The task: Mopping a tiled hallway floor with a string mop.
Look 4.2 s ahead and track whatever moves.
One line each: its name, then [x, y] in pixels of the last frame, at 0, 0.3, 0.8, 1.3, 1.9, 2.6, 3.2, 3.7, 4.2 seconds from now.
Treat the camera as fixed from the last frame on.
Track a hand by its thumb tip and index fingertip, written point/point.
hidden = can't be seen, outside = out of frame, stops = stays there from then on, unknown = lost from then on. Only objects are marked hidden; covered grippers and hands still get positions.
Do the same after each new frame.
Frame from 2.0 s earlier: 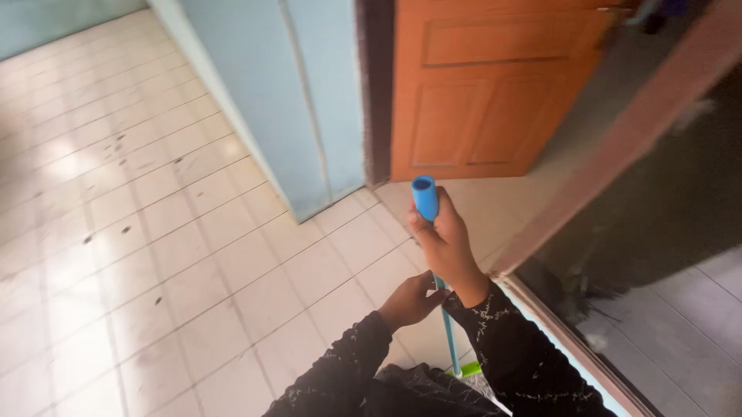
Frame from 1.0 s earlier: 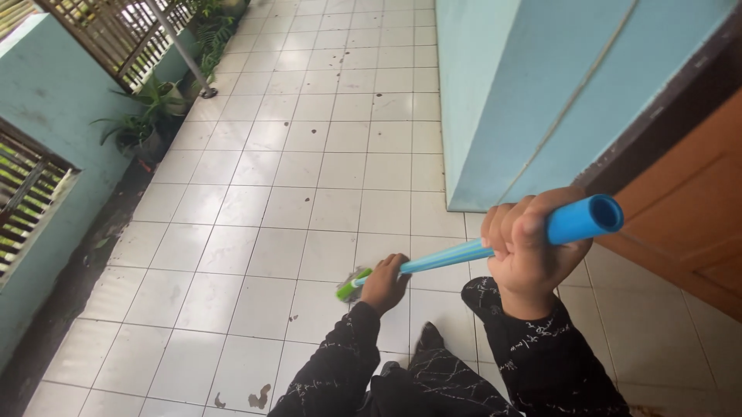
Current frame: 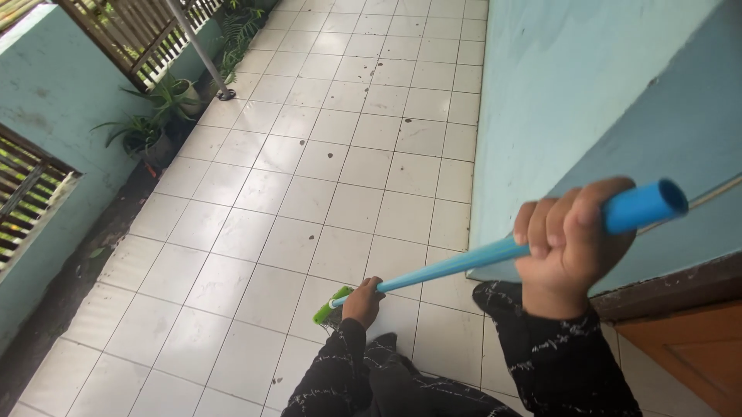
string mop with blue handle: [397, 283] [395, 209] [378, 157] [407, 142] [403, 82] [407, 36] [422, 3] outside outside
left hand: [384, 295]/[380, 286] [380, 251]/[374, 243] [385, 205]/[382, 200] [399, 160]/[394, 154] [385, 107]/[384, 98] [393, 69]/[391, 66] [406, 38]/[405, 35] [416, 7]/[415, 3] outside
right hand: [581, 204]/[577, 217] [429, 129]/[438, 119] [379, 139]/[377, 132] [408, 107]/[404, 94] [399, 49]/[398, 40] [404, 3]/outside outside outside outside

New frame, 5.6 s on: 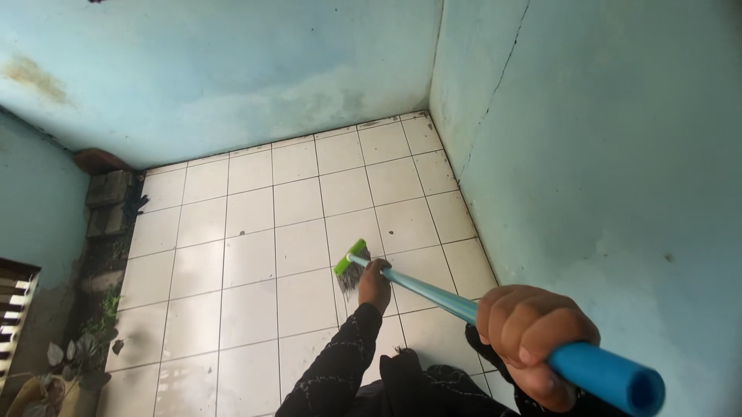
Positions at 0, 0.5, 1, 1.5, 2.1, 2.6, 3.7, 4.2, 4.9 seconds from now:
string mop with blue handle: [406, 283] [412, 182] [435, 161] [438, 160] [448, 131] [457, 116] [462, 109] [465, 129] [455, 132]
left hand: [386, 275]/[388, 266] [402, 194]/[404, 184] [443, 177]/[435, 175] [445, 184]/[440, 184] [454, 160]/[450, 151] [458, 150]/[458, 148] [472, 144]/[464, 141] [476, 162]/[463, 160] [460, 156]/[454, 163]
right hand: [525, 366]/[522, 348] [484, 228]/[494, 229] [439, 164]/[449, 159] [438, 146]/[451, 151] [452, 114]/[463, 125] [456, 112]/[465, 125] [470, 107]/[479, 117] [493, 116]/[500, 127] [488, 87]/[496, 105]

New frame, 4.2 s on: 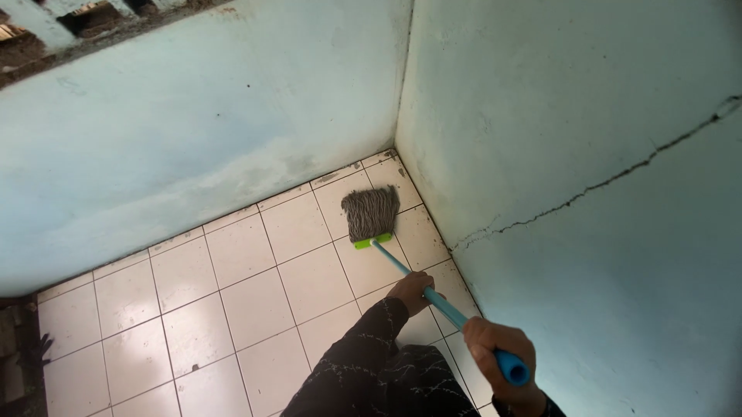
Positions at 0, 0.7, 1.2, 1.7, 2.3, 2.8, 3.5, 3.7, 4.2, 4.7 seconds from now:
string mop with blue handle: [424, 290] [413, 313] [370, 303] [355, 278] [370, 306] [385, 377] [373, 396] [357, 379] [293, 322] [269, 281]
left hand: [443, 300]/[426, 295] [421, 294]/[415, 301] [386, 294]/[375, 293] [373, 284]/[363, 269] [392, 311]/[386, 301] [418, 363]/[409, 350] [403, 362]/[398, 363] [386, 349]/[381, 351] [329, 318]/[323, 317] [304, 285]/[299, 281]
right hand: [474, 347]/[488, 361] [468, 354]/[483, 369] [405, 367]/[429, 378] [380, 319]/[397, 333] [417, 337]/[439, 362] [452, 399]/outside outside outside [324, 376]/[342, 391] [292, 318]/[306, 334]

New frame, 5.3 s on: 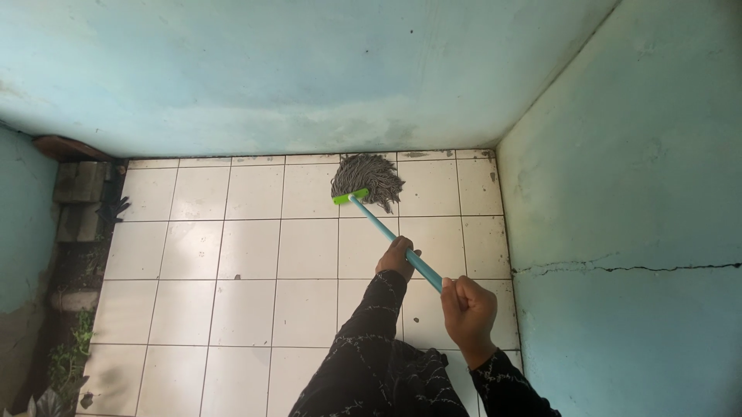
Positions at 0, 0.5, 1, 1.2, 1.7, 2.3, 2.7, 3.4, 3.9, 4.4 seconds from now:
string mop with blue handle: [394, 240] [399, 268] [400, 289] [395, 287] [359, 258] [334, 211] [324, 188] [267, 171] [232, 145] [192, 132]
left hand: [419, 253]/[410, 251] [421, 267]/[414, 268] [424, 277]/[416, 285] [418, 275]/[412, 282] [390, 255]/[385, 263] [361, 224]/[357, 225] [358, 203]/[354, 205] [306, 184]/[302, 187] [273, 160]/[269, 161] [240, 146]/[236, 147]
right hand: [445, 280]/[457, 307] [452, 280]/[474, 308] [466, 275]/[490, 304] [456, 281]/[475, 310] [411, 283]/[436, 306] [381, 257]/[397, 270] [377, 215]/[395, 231] [302, 179]/[323, 190] [261, 125]/[281, 132] [219, 110]/[236, 113]

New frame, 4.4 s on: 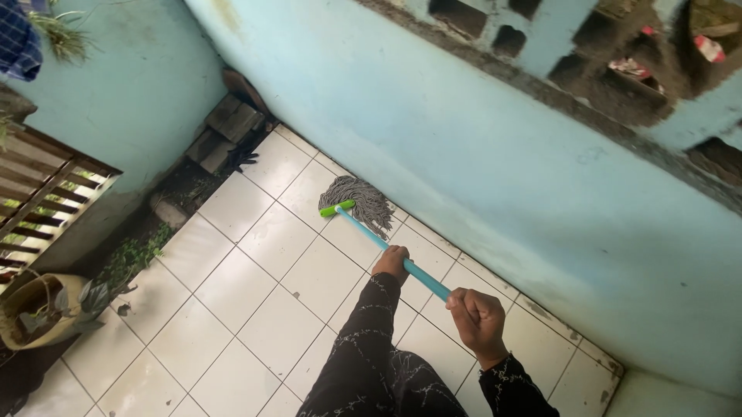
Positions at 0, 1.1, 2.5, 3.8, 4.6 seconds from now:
string mop with blue handle: [390, 250] [320, 223] [152, 294] outside [86, 392]
left hand: [412, 261]/[406, 258] [339, 226]/[335, 223] [215, 284]/[209, 285] [132, 376]/[125, 382] [162, 350]/[153, 357]
right hand: [453, 298]/[473, 318] [340, 252]/[361, 266] [160, 342]/[183, 353] outside outside

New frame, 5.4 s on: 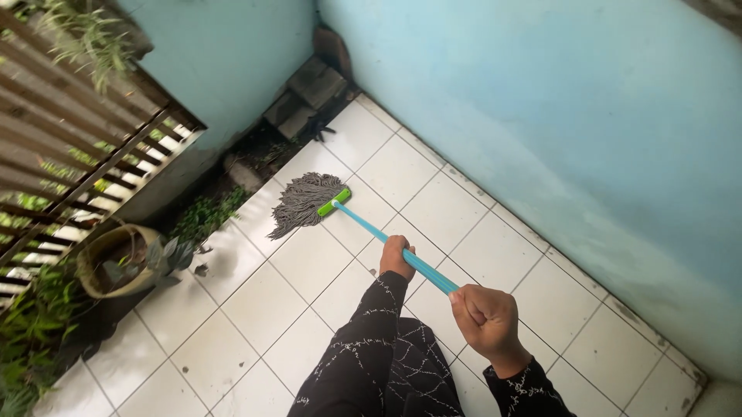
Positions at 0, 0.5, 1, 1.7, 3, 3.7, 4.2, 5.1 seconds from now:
string mop with blue handle: [392, 244] [465, 235] [492, 244] [487, 295] [447, 359] [391, 287] [394, 332] outside
left hand: [413, 249]/[405, 248] [475, 253]/[468, 251] [500, 269]/[490, 266] [489, 301]/[481, 299] [456, 355]/[451, 354] [405, 299]/[399, 294] [412, 334]/[404, 334] outside
right hand: [453, 291]/[480, 317] [529, 299]/[552, 333] [565, 292]/[587, 333] [557, 353]/[585, 396] outside [424, 381]/[437, 411] outside outside

